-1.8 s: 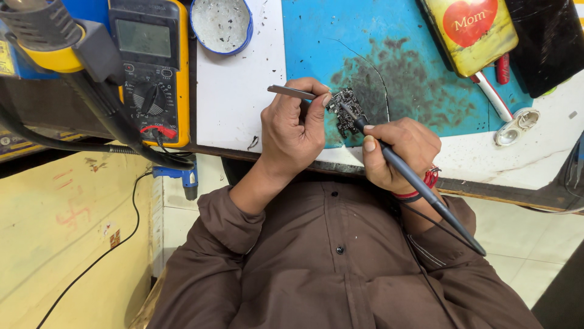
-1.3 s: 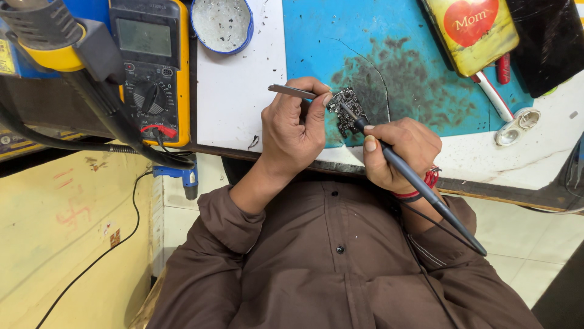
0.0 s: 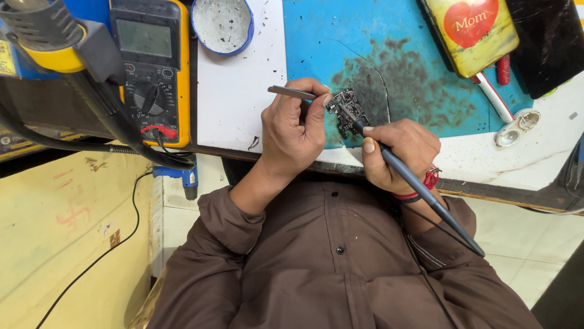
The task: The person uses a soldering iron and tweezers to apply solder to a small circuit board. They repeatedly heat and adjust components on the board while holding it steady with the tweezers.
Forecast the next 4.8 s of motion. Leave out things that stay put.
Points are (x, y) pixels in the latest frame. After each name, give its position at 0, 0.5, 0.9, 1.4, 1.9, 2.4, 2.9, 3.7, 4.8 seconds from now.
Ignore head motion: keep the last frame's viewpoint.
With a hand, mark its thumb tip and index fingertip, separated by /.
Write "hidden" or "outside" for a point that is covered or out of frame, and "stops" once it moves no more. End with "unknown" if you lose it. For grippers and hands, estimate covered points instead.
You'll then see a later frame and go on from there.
blue-grey soldering iron: (400, 166) (400, 167) (399, 167) (401, 167) (402, 167) (401, 168) (401, 169) (403, 169) (379, 148)
right hand: (367, 134)/(373, 131) (367, 134)/(372, 131) (368, 133)/(371, 130) (370, 132)/(375, 132) (370, 133)/(376, 132) (369, 134)/(374, 134) (368, 136)/(373, 134) (372, 135)/(376, 135) (358, 125)/(366, 107)

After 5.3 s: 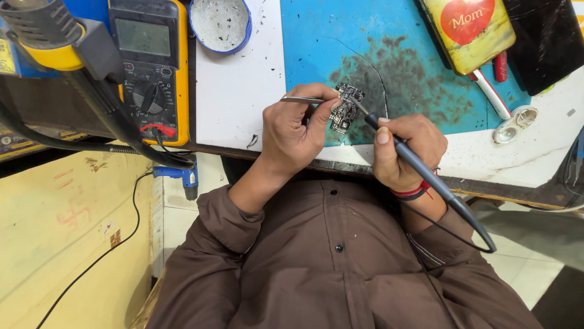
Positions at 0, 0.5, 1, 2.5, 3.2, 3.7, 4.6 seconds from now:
blue-grey soldering iron: (412, 159) (405, 161) (404, 161) (387, 133) (414, 159) stops
right hand: (380, 126)/(387, 125) (374, 125)/(380, 127) (373, 125)/(379, 127) (368, 115)/(393, 94) (377, 124)/(381, 125) stops

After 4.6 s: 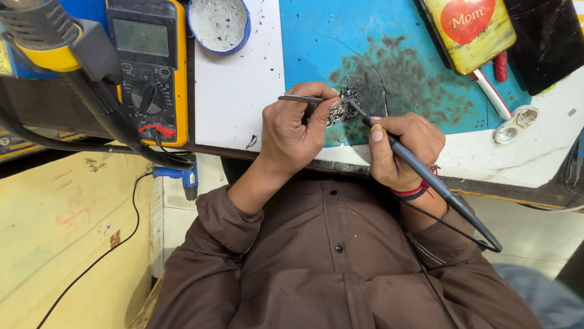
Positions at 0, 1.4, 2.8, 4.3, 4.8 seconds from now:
blue-grey soldering iron: (412, 159) (412, 161) hidden (541, 16) (422, 141)
metal tweezers: (310, 99) (309, 100) (325, 83) (326, 92) (314, 91)
small black circuit board: (342, 106) (342, 106) (353, 99) (353, 102) (346, 103)
left hand: (335, 97)/(330, 94) (336, 98)/(329, 95) (349, 87)/(343, 84) (348, 95)/(343, 89) (338, 93)/(331, 90)

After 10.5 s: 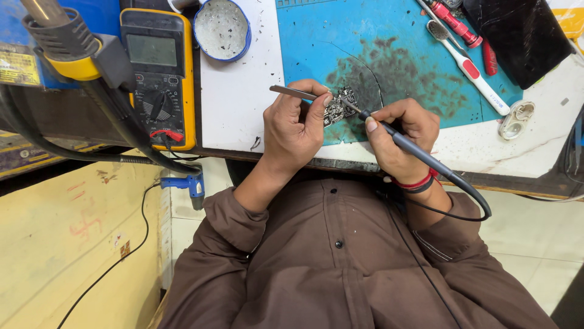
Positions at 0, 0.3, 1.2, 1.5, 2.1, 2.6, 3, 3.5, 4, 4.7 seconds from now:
blue-grey soldering iron: (408, 145) (407, 145) (407, 147) (407, 147) (407, 146) (407, 134) (401, 157) (398, 157) stops
right hand: (371, 117)/(379, 118) (371, 117)/(379, 118) (371, 118)/(378, 119) (371, 118)/(378, 119) (370, 119)/(376, 119) (373, 111)/(387, 104) (368, 128)/(373, 125) stops

